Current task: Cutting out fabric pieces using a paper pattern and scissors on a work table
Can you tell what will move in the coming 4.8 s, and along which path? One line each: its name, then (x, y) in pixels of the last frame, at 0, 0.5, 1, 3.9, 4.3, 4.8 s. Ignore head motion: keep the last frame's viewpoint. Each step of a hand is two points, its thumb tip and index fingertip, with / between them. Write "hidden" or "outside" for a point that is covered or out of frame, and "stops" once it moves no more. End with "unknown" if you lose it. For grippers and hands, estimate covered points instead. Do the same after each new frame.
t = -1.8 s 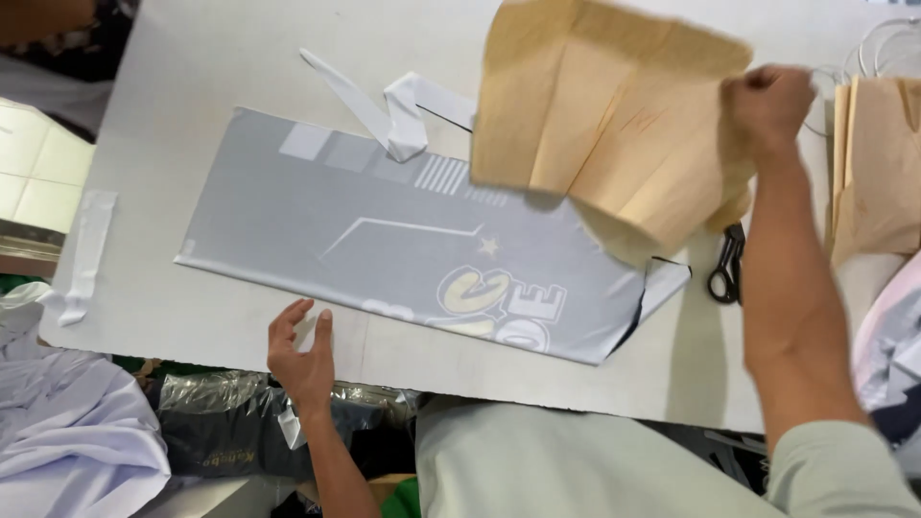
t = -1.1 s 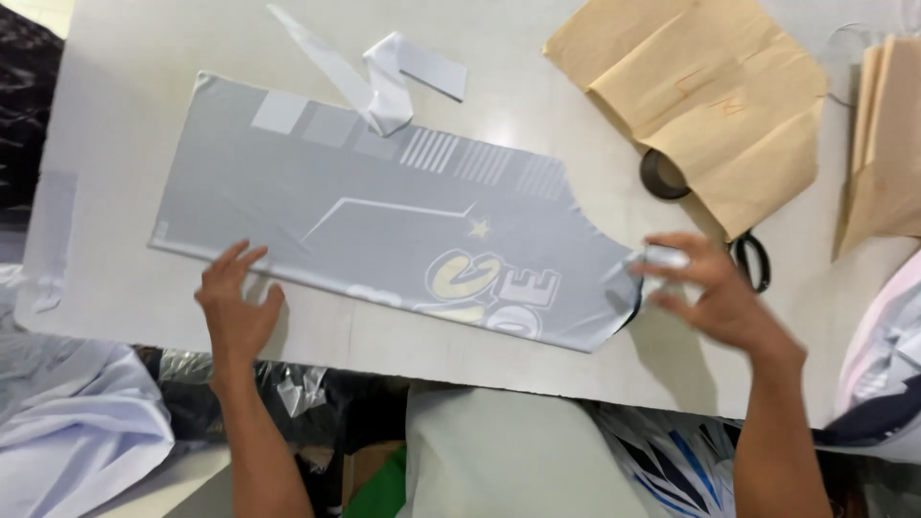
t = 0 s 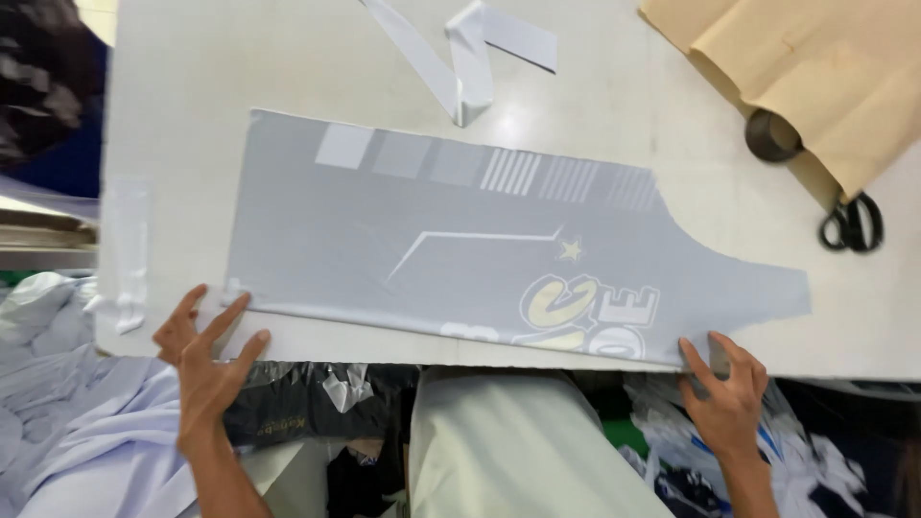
gray cut jersey panel: (489, 248) (472, 303) (457, 275) hidden hidden hidden
left hand: (262, 340)/(247, 305) (215, 372)/(209, 367) (212, 238)/(192, 212) outside (770, 342)/(780, 333) (770, 375)/(776, 373)
right hand: (681, 376)/(682, 343) (706, 397)/(692, 384) (717, 301)/(735, 277) outside outside (906, 144)/(900, 151)

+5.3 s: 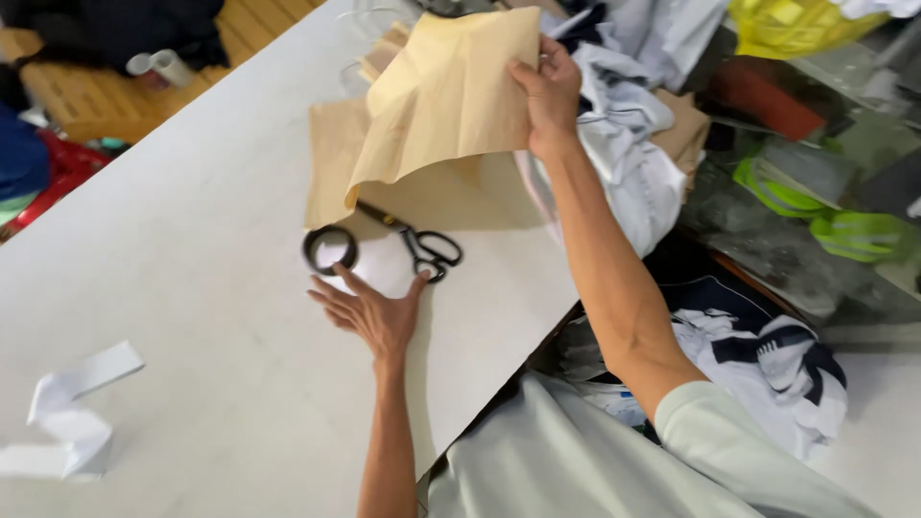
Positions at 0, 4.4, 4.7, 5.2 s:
brown paper pattern: (432, 108) (438, 132) stops
navy jersey print fabric with white border: hidden (491, 466) outside outside
black scissors: (424, 248) (438, 206) stops
dark tape roll: (330, 249) (339, 202) stops
left hand: (429, 275)/(330, 265) outside outside outside
right hand: (508, 64)/(529, 35) (753, 103)/(753, 87) (639, 157)/(644, 146) (398, 333)/(391, 320)

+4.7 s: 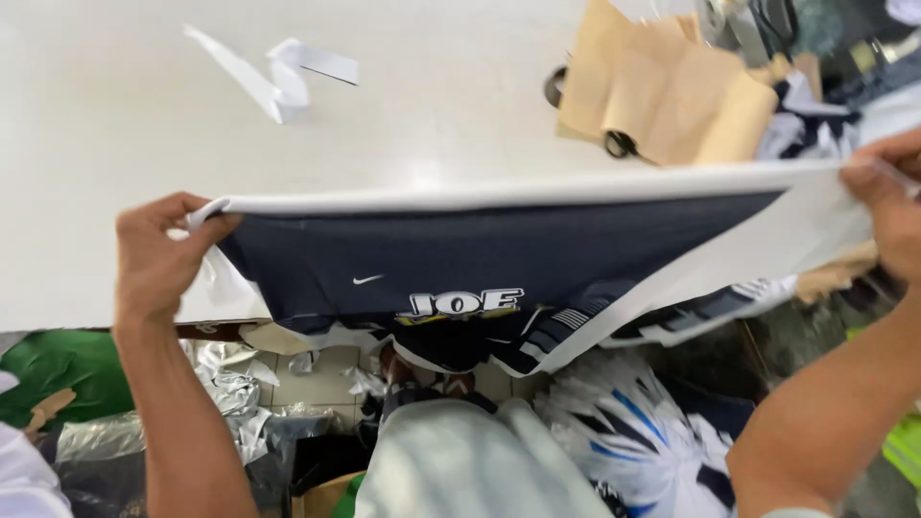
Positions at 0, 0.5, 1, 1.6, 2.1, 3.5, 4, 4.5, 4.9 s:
white fabric scrap strip: (285, 79) (285, 79) (187, 112) hidden hidden hidden hidden hidden hidden
navy jersey print fabric with white border: (489, 266) (354, 354) (196, 326) (282, 226) (394, 172) (472, 160) (388, 215) (336, 248) (336, 198)
left hand: (241, 217)/(228, 216) (209, 283)/(211, 281) (263, 307)/(275, 292) (287, 236)/(265, 183) (251, 298)/(254, 286) (336, 227)/(299, 230) unknown
right hand: (850, 164)/(859, 161) (527, 193)/(528, 183) (203, 218)/(206, 196) (312, 179)/(308, 188) (377, 157)/(371, 165) unknown

